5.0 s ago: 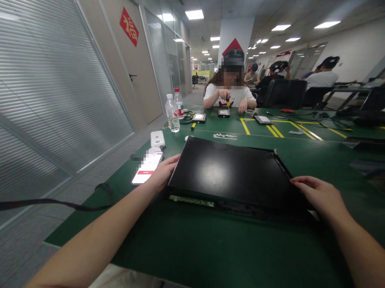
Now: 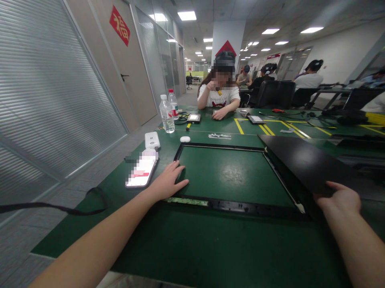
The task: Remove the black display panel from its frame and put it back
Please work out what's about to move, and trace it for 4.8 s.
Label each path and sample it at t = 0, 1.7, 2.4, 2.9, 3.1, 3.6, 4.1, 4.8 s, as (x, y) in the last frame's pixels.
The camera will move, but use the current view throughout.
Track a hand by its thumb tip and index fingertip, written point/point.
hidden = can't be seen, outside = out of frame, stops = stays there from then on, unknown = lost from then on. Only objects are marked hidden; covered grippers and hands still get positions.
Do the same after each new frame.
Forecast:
black display panel: (312, 162) (252, 167) (216, 160) (219, 162) (220, 162) (225, 166) stops
left hand: (189, 181)/(186, 168) (174, 162)/(183, 155) (159, 154)/(167, 142) (165, 156)/(173, 146) (167, 157)/(174, 147) (175, 163)/(180, 155) (175, 166)/(180, 159) (178, 164)/(180, 157)
right hand: (322, 186)/(333, 181) (315, 179)/(322, 175) (289, 177)/(283, 168) (287, 176)/(284, 166) (287, 176)/(285, 167) (289, 176)/(288, 170) (286, 176)/(285, 172) (285, 175)/(284, 173)

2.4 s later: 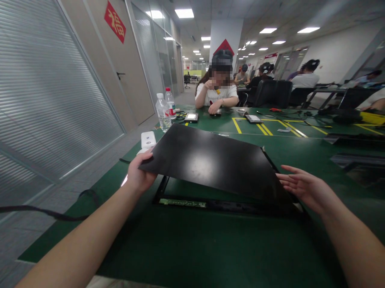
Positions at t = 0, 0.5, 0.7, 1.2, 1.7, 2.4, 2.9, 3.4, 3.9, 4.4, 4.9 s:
black display panel: (214, 160) (217, 162) (217, 162) (223, 166) stops
left hand: (154, 154)/(163, 142) (161, 157)/(169, 146) (163, 157)/(170, 148) (171, 164)/(177, 155) (171, 166)/(176, 159) (174, 164)/(177, 157) (174, 165)/(177, 157) (172, 168)/(174, 159) (173, 168)/(173, 160) (175, 167)/(175, 159) (175, 168)/(177, 159)
right hand: (286, 176)/(280, 168) (285, 175)/(282, 166) (284, 176)/(282, 167) (286, 175)/(285, 170) (284, 175)/(283, 171) (282, 174)/(281, 172) (280, 176)/(280, 173) (278, 177)/(277, 174) stops

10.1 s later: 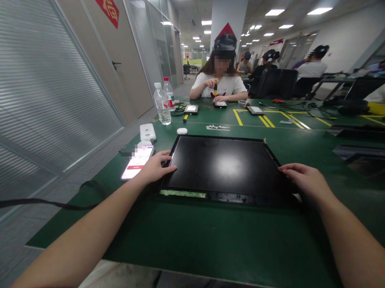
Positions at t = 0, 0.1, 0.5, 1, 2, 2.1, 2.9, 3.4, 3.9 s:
left hand: (180, 167)/(175, 163) (180, 168)/(175, 163) (179, 168)/(174, 163) (178, 167)/(176, 159) (178, 187)/(187, 177) (177, 187)/(186, 178) (177, 188)/(187, 179) (172, 164)/(174, 159) (172, 164)/(176, 161)

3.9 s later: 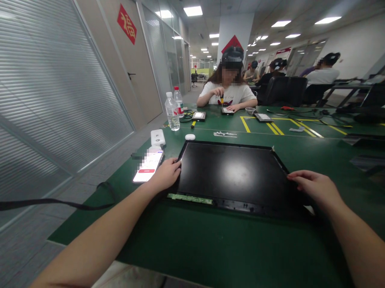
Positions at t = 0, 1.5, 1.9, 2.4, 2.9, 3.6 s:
black display panel: (233, 170) (236, 168) (235, 167) (236, 168) (234, 167) (238, 164)
left hand: (180, 169)/(184, 166) (183, 163)/(185, 155) (184, 163)/(178, 153) (186, 163)/(189, 154) (189, 160)/(190, 154) (189, 161)/(189, 150)

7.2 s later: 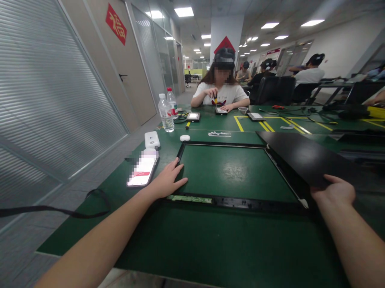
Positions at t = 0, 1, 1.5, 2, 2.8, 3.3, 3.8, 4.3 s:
black display panel: hidden (313, 156) (291, 148) (245, 163) (223, 163) (228, 167) stops
left hand: (188, 179)/(185, 166) (187, 179)/(185, 166) (179, 161)/(182, 156) (175, 160)/(183, 153) (172, 156)/(175, 150) (179, 160)/(182, 153) (180, 160)/(182, 155) (182, 164)/(183, 155)

